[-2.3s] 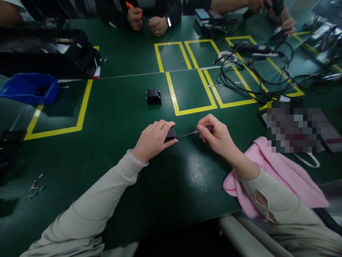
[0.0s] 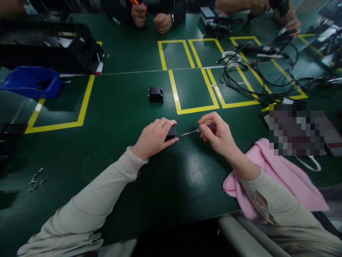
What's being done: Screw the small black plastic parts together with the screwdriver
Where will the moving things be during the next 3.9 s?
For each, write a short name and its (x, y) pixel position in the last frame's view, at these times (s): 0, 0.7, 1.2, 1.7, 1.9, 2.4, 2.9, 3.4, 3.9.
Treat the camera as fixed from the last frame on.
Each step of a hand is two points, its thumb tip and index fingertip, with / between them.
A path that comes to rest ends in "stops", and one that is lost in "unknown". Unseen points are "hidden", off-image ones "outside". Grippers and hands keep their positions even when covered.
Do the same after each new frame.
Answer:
purple-handled screwdriver: (199, 130) (200, 130) (200, 131) (199, 131) (198, 132) (197, 127) (184, 127) (162, 129) (164, 131)
black plastic base piece: (170, 132) (171, 132) (171, 132) (169, 132) (167, 133) (164, 136) (164, 139) (161, 139) (161, 139)
left hand: (178, 139)/(175, 124) (178, 138)/(175, 124) (178, 138)/(175, 124) (178, 139)/(175, 124) (177, 142)/(174, 124) (165, 144)/(172, 126) (162, 150)/(152, 140) (158, 144)/(157, 144) (157, 144)/(156, 145)
right hand: (198, 125)/(200, 125) (198, 126)/(200, 127) (198, 127)/(199, 126) (198, 128)/(199, 126) (198, 127)/(199, 127) (197, 126)/(198, 125) (185, 141)/(179, 135) (167, 141)/(161, 139) (168, 143)/(163, 141)

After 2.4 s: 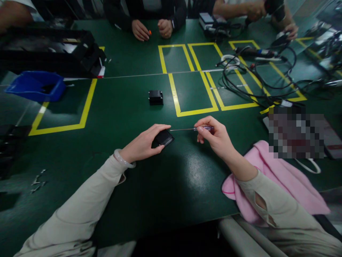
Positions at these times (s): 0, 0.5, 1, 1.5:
purple-handled screwdriver: (196, 129) (183, 130) (162, 131) (163, 133)
left hand: (164, 146)/(172, 128) (161, 152)/(152, 142) (157, 146)/(157, 146) (157, 146)/(156, 147)
right hand: (196, 128)/(197, 128) (184, 143)/(178, 137) (167, 143)/(161, 141) (168, 145)/(163, 143)

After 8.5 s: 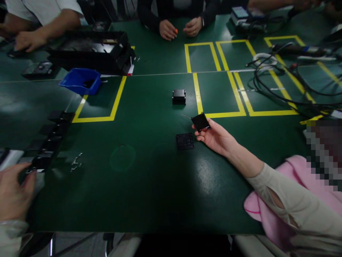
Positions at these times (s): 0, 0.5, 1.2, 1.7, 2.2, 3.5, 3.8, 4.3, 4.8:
black plastic cover piece: (200, 122) (198, 124) (189, 139) (187, 138) (175, 131) (170, 129) (168, 130) (136, 135) (116, 143)
right hand: (208, 121)/(199, 120) (205, 123)/(198, 122) (191, 148)/(190, 135) (193, 153)/(192, 133) (200, 138)/(193, 129) (199, 136)/(192, 131) (199, 136)/(192, 132) (190, 144)/(188, 132) (190, 147)/(186, 135)

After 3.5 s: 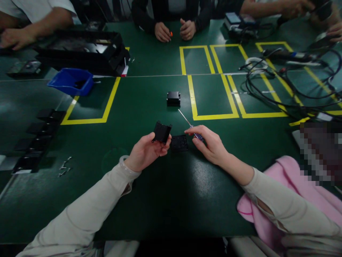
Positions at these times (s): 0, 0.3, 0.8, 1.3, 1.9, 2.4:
purple-handled screwdriver: (191, 126) (191, 126) (188, 129) (185, 131) (186, 129) (190, 128)
black plastic cover piece: (162, 133) (161, 134) (129, 138) (108, 146) stops
left hand: (154, 132)/(169, 137) (152, 134)/(168, 137) (133, 144)/(131, 134) (107, 150)/(107, 141) (149, 151)/(147, 136) (186, 150)/(178, 126)
right hand: (193, 139)/(186, 134) (192, 139)/(186, 134) (185, 146)/(182, 134) (185, 149)/(180, 137) (185, 146)/(182, 137) (185, 147)/(183, 136)

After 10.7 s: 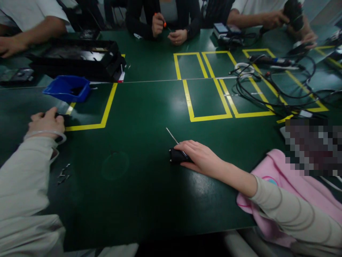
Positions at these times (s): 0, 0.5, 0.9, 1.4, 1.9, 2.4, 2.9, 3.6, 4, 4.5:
purple-handled screwdriver: (179, 145) (184, 143) (185, 143) (186, 144) (208, 139) (199, 147) (199, 146) (198, 147) (195, 142) (192, 137)
black plastic cover piece: (57, 117) (60, 119) (61, 119) (62, 119) (66, 120) stops
black plastic block with screws: (177, 156) (178, 155) (178, 155) (178, 155) (179, 155) (179, 154) (179, 153) (180, 152) (181, 145) (182, 144)
left hand: (69, 115)/(53, 108) (72, 120)/(49, 110) (73, 120)/(54, 110) (72, 114)/(58, 107) (172, 160)/(171, 133) (184, 164)/(181, 149) (184, 161)/(181, 149) (182, 159)/(180, 147) (185, 151)/(183, 140) (185, 150)/(182, 139)
right hand: (181, 163)/(174, 151) (185, 161)/(179, 147) (188, 162)/(181, 149) (187, 162)/(181, 148) (203, 138)/(201, 142) (195, 145)/(197, 151) (195, 144)/(196, 150) (191, 146)/(193, 150) (183, 133)/(195, 139) (189, 134)/(194, 136)

